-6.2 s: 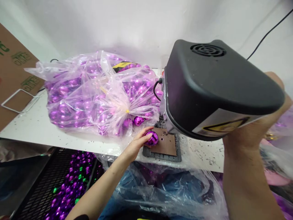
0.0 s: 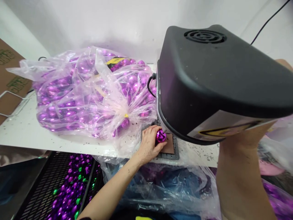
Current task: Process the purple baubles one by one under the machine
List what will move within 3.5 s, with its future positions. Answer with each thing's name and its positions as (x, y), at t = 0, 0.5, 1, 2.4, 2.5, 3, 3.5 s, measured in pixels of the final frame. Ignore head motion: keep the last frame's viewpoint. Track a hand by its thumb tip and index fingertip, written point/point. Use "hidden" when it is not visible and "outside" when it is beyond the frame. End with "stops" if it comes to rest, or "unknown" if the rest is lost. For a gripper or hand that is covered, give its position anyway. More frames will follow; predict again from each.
shiny purple bauble: (161, 136) (162, 137) (162, 136) (160, 154) (159, 167) hidden hidden
left hand: (164, 141)/(164, 130) (167, 142)/(164, 130) (167, 142)/(165, 130) (164, 161)/(165, 144) (158, 175)/(166, 159) (146, 116)/(150, 113) (148, 133)/(148, 123)

